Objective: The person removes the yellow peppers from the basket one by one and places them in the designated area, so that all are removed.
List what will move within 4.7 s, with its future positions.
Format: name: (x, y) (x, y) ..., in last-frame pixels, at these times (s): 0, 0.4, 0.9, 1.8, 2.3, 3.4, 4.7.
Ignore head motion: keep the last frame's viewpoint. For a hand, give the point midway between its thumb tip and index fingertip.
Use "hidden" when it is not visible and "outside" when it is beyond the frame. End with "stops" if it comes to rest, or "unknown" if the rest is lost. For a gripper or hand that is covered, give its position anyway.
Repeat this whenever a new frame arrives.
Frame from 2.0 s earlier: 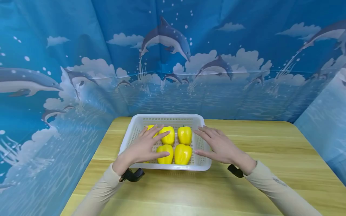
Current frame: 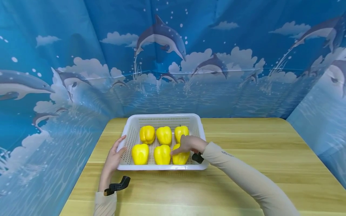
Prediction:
yellow bell pepper: (181, 154) (180, 154) (181, 154) (183, 152) (185, 146) (196, 128) (222, 129)
right hand: (182, 144) (182, 146) (182, 148) (184, 146) (188, 141) (202, 122) (228, 123)

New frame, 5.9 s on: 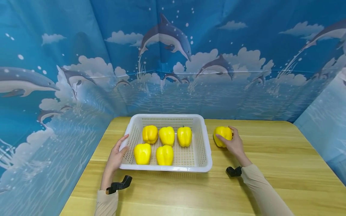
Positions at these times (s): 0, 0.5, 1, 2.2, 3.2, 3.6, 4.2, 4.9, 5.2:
right hand: (230, 131) (227, 130) (228, 130) (230, 123) (206, 125) (194, 126) (184, 128) (184, 131) (186, 131)

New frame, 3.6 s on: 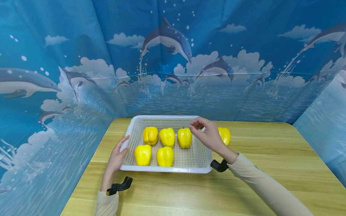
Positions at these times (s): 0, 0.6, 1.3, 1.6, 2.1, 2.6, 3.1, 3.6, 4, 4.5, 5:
yellow bell pepper: (185, 138) (185, 138) (185, 138) (185, 138) (185, 138) (184, 138) (184, 139) (184, 138) (182, 135) (183, 130) (186, 127)
right hand: (195, 127) (185, 129) (185, 132) (186, 132) (187, 133) (188, 132) (188, 132) (187, 133) (187, 130) (188, 126) (190, 122)

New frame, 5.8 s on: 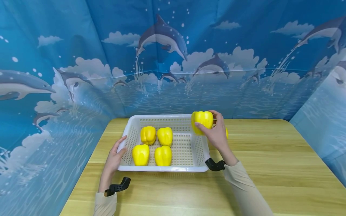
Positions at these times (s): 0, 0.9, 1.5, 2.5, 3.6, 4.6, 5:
yellow bell pepper: (202, 122) (238, 124) (239, 129) (237, 135) stops
right hand: (209, 117) (244, 119) (246, 124) (245, 130) (245, 131) (239, 121) (225, 122)

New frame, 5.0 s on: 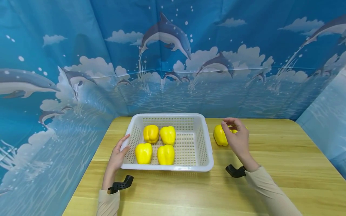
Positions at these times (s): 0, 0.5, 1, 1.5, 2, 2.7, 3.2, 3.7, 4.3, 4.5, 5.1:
yellow bell pepper: (166, 155) (166, 155) (166, 155) (166, 155) (166, 155) (166, 155) (166, 155) (167, 155) (169, 150) (170, 146) (178, 136)
right hand: (228, 122) (206, 132) (187, 140) (178, 143) (172, 146) (168, 148) (168, 152) (169, 151) (171, 144) (171, 142) (178, 132)

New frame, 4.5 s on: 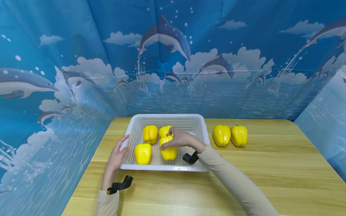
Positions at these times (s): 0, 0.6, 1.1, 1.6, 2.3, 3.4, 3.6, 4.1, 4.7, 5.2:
yellow bell pepper: (169, 148) (177, 137) (187, 129) (208, 124) (252, 120) (258, 135) stops
right hand: (170, 143) (177, 134) (190, 124) (213, 118) (258, 114) (265, 130) (265, 131) (264, 131) (267, 131) (270, 125)

